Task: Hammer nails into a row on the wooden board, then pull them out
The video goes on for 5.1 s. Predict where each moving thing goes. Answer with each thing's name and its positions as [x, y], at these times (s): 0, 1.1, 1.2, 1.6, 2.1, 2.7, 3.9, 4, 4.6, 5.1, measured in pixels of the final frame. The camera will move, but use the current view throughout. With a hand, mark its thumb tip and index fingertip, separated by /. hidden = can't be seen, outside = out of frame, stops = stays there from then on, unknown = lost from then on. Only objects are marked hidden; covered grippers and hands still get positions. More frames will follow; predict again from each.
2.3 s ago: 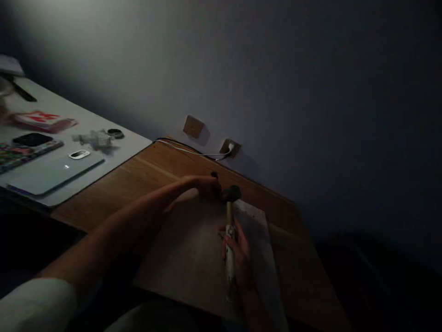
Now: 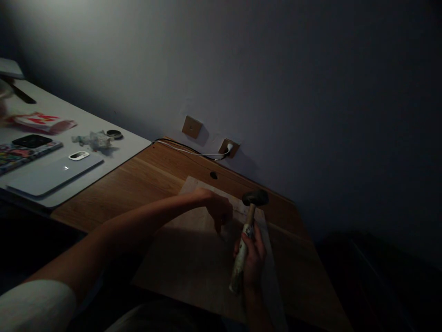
hammer with pale handle: [247, 234] [250, 236] [249, 236] [243, 235] [239, 235] [232, 235] [222, 231] [222, 230] [249, 231] [247, 230]
small metal nail: hidden hidden hidden [217, 193] [215, 193] [214, 193] [213, 194] [213, 194] [209, 196] [209, 196]
left hand: [222, 228]/[229, 224] [238, 230]/[239, 226] [230, 225]/[235, 223] [209, 192]/[215, 197] [209, 195]/[213, 196] [207, 197]/[212, 197] [207, 198]/[214, 189] [207, 199]/[214, 189] [224, 249]/[227, 255] [225, 245]/[226, 251]
right hand: [243, 230]/[250, 218] [247, 231]/[249, 218] [246, 232]/[249, 218] [240, 232]/[245, 216] [236, 232]/[244, 215] [229, 233]/[234, 215] [217, 230]/[220, 212] [218, 230]/[222, 212] [247, 226]/[243, 218] [243, 226]/[240, 216]

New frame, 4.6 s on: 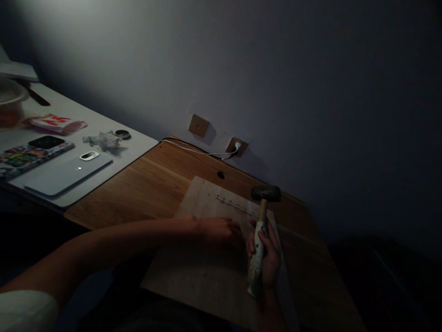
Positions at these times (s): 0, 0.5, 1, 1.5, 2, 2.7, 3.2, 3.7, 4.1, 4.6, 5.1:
hammer with pale handle: [260, 234] [258, 233] [257, 234] [251, 233] [237, 225] [229, 225] [224, 227] [223, 227] [224, 227] [244, 268] [245, 269]
left hand: [233, 251]/[237, 258] [234, 248]/[235, 254] [229, 256]/[221, 261] [207, 188]/[210, 189] [207, 192]/[211, 194] [208, 193]/[212, 193] [209, 194]/[216, 183] [208, 194]/[215, 184] [207, 194]/[215, 187] [207, 193]/[212, 188] [208, 193]/[210, 189]
right hand: [258, 229]/[253, 220] [254, 229]/[250, 218] [254, 229]/[249, 218] [248, 229]/[248, 216] [232, 223]/[232, 207] [224, 225]/[227, 207] [219, 226]/[223, 207] [218, 227]/[222, 208] [221, 226]/[227, 205] [245, 256]/[240, 257] [243, 260]/[237, 264]

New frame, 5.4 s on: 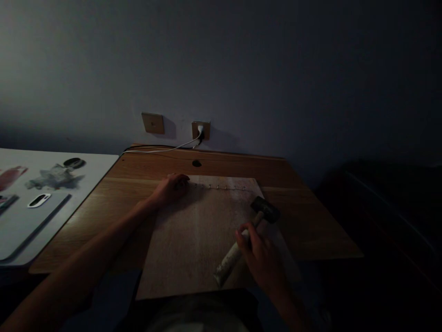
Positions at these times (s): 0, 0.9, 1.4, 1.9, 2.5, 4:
hammer with pale handle: [245, 238] [235, 230] stops
wooden board: [212, 228] [249, 217] [280, 213] [254, 216] [208, 224] [199, 226]
left hand: [186, 187]/[188, 182] [209, 181]/[208, 175] [238, 180]/[238, 172] [213, 179]/[210, 175] [185, 181]/[185, 178] [182, 172]/[183, 174]
right hand: [238, 236]/[236, 231] [300, 236]/[296, 225] [338, 233]/[339, 231] [321, 233]/[316, 230] [259, 183]/[256, 181] [222, 168]/[217, 172]

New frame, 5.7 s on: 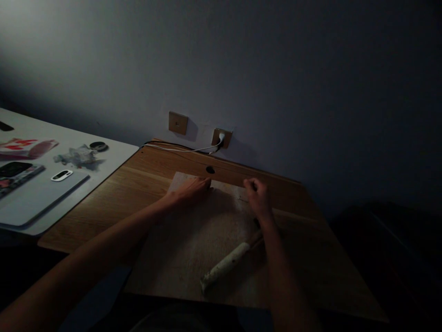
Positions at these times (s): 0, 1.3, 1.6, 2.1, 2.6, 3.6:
left hand: [210, 190]/[208, 191] [217, 178]/[213, 183] [213, 172]/[210, 180] [227, 185]/[225, 201] [225, 190]/[221, 203] [211, 240]/[222, 227]
right hand: [246, 180]/[246, 188] [258, 181]/[258, 188] [250, 199]/[249, 203] [213, 192]/[213, 197] [223, 184]/[211, 188] [275, 228]/[271, 224]

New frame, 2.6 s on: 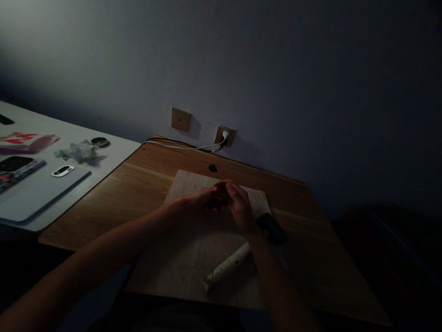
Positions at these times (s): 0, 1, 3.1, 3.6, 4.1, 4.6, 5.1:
hammer with pale handle: [245, 251] [245, 251] [245, 251] [245, 251] [311, 277] [292, 271] [283, 263]
wooden board: [207, 235] [207, 235] [238, 242] [220, 234] stops
left hand: [228, 189]/[223, 202] [214, 240]/[225, 226] [185, 242]/[192, 238] [244, 231]/[248, 215] [250, 226]/[254, 224] [241, 214]/[243, 217] [238, 212]/[239, 215]
right hand: [227, 183]/[214, 187] [279, 229]/[275, 225] [298, 271]/[295, 269] [276, 261]/[273, 245] [303, 260]/[298, 257] [282, 253]/[279, 252] [276, 247]/[272, 247]

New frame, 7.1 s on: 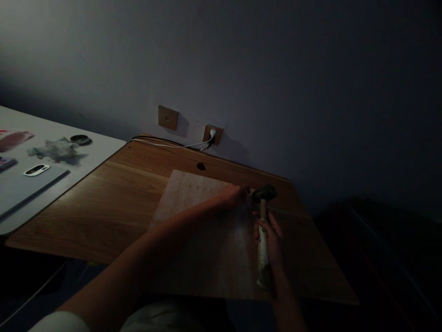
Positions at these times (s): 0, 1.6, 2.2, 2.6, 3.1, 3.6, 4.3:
hammer with pale handle: [262, 232] [259, 233] [261, 232] [260, 232] [260, 231] [259, 231] [254, 231]
left hand: [242, 200]/[248, 194] [243, 199]/[248, 192] [220, 219]/[224, 218] [223, 211]/[228, 211] [236, 193]/[240, 195] [236, 196]/[239, 197] [234, 195]/[242, 188]
right hand: [259, 218]/[255, 212] [252, 220]/[251, 208] [255, 219]/[256, 206] [254, 220]/[257, 206] [254, 219]/[252, 208] [252, 219]/[252, 206] [250, 218]/[243, 212]

